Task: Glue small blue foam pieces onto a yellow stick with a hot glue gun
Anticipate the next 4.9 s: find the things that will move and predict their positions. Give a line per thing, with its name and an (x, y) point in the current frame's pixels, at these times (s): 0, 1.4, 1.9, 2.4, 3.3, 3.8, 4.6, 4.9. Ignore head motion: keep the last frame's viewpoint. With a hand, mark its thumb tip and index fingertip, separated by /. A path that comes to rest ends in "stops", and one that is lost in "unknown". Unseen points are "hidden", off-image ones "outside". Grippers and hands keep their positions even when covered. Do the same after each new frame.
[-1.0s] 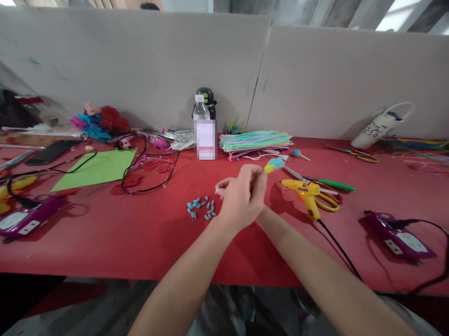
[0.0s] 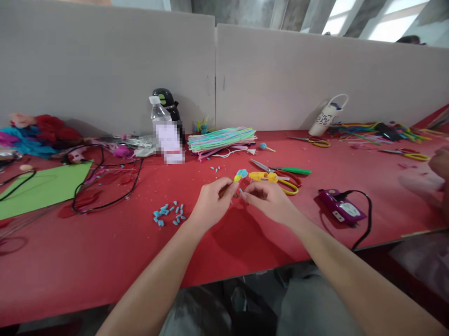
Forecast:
yellow stick with blue foam tip: (239, 176) (241, 176) (241, 178) (241, 180) (242, 183) (244, 184) (242, 180) (239, 176)
small blue foam piece: (240, 190) (243, 188) (248, 181) (246, 180) hidden hidden hidden hidden
left hand: (238, 185)/(236, 196) (241, 184)/(234, 197) (238, 188)/(233, 198) (236, 189)/(234, 197) (236, 191)/(232, 201) (237, 191)/(231, 203) (235, 185)/(232, 196) (233, 183)/(233, 194)
right hand: (242, 195)/(244, 200) (244, 188)/(245, 193) (251, 182)/(249, 185) (249, 182)/(248, 186) (251, 186)/(249, 178) (248, 186)/(249, 182) (259, 176)/(261, 187) (253, 183)/(252, 189)

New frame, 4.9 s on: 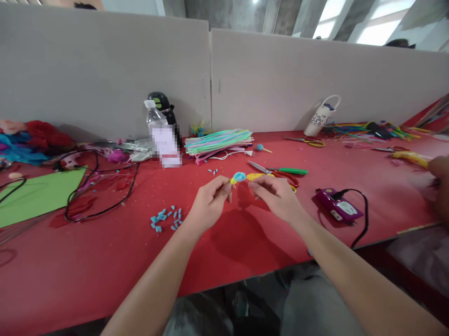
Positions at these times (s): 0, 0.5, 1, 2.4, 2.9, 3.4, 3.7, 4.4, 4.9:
yellow stick with blue foam tip: (236, 178) (241, 194) (235, 199) hidden hidden (220, 167) (229, 171) (239, 177) (228, 173)
left hand: (231, 185)/(231, 197) (237, 195)/(243, 200) (237, 201)/(240, 211) unknown
right hand: (251, 185)/(250, 191) (240, 197)/(243, 203) (241, 195)/(240, 201) unknown

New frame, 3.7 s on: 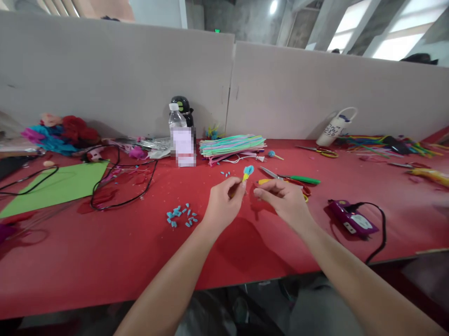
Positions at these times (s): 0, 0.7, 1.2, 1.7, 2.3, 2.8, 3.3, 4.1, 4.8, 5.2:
yellow stick with blue foam tip: (247, 174) (257, 180) (245, 176) (237, 180) (238, 182) (238, 181) (238, 182) (238, 182) (244, 178) (247, 175)
left hand: (247, 184)/(246, 192) (255, 189)/(251, 199) (242, 186)/(238, 196) (232, 187)/(231, 196) (233, 189)/(233, 197) (233, 189)/(234, 195) (233, 189)/(234, 194) (233, 190)/(234, 196) (239, 186)/(235, 196) (243, 184)/(240, 195)
right hand: (254, 191)/(257, 192) (257, 189)/(256, 191) (260, 195)/(270, 208) (268, 195)/(269, 191) (264, 196)/(265, 199) (262, 197)/(266, 202) (261, 197)/(266, 203) (262, 195)/(268, 203) (262, 195)/(267, 195) (273, 207)/(288, 214)

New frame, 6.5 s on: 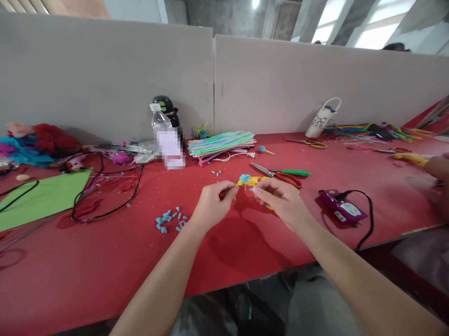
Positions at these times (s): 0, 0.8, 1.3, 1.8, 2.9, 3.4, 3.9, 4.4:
yellow stick with blue foam tip: (242, 180) (246, 187) (246, 187) (248, 190) (243, 185) (233, 176) (227, 178) (228, 181)
left hand: (239, 190)/(239, 197) (239, 194)/(241, 202) (240, 194)/(242, 202) (239, 197)/(243, 201) (235, 191)/(236, 200) (229, 184)/(230, 193) (222, 187)/(222, 194) (224, 188)/(224, 195)
right hand: (254, 189)/(256, 193) (253, 187)/(253, 191) (253, 187)/(256, 190) (254, 192)/(252, 186) (259, 186)/(263, 197) (269, 205)/(278, 209) (256, 191)/(257, 192) (253, 193)/(255, 197)

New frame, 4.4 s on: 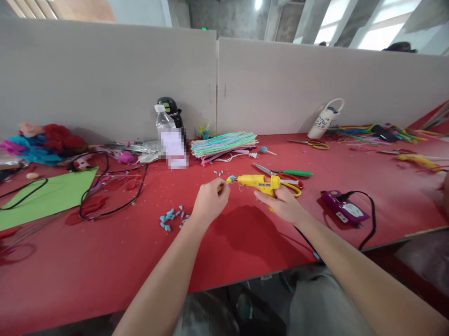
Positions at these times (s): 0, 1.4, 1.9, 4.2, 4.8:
yellow stick with blue foam tip: (230, 180) (231, 180) (233, 179) (226, 168) (237, 174)
left hand: (226, 187)/(226, 194) (226, 187)/(227, 194) (226, 186)/(227, 193) (222, 178)/(226, 183) (238, 183)/(237, 192)
right hand: (255, 192)/(257, 196) (255, 191)/(254, 195) (257, 190)/(253, 185) (213, 201)/(213, 203) (239, 185)/(237, 185)

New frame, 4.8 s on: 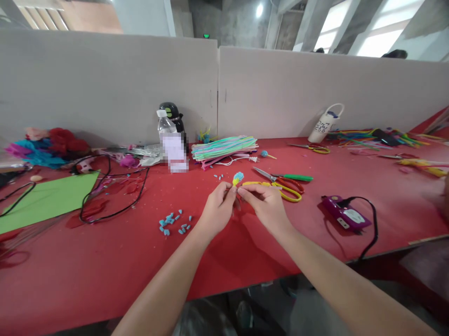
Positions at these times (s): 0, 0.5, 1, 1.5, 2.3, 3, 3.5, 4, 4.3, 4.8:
yellow stick with blue foam tip: (237, 178) (237, 178) (238, 179) (240, 181) (244, 187) (244, 188) (242, 187) (243, 190) (243, 191) (227, 177)
small blue foam piece: (238, 189) (239, 188) (242, 191) (247, 189) (248, 185) hidden hidden hidden hidden hidden
left hand: (237, 188)/(237, 196) (240, 187)/(237, 197) (241, 189)/(238, 200) (238, 189)/(241, 198) (240, 196)/(240, 205) (239, 196)/(236, 207) (235, 195)/(231, 206) (238, 198)/(230, 209) (238, 197)/(229, 209) (225, 187)/(224, 196)
right hand: (239, 189)/(237, 190) (241, 189)/(241, 192) (243, 192)/(242, 199) (251, 188)/(250, 191) (251, 186)/(250, 190) (251, 186)/(252, 190) (248, 192)/(247, 182) (247, 193)/(246, 188) (248, 192)/(247, 188) (257, 221)/(278, 229)

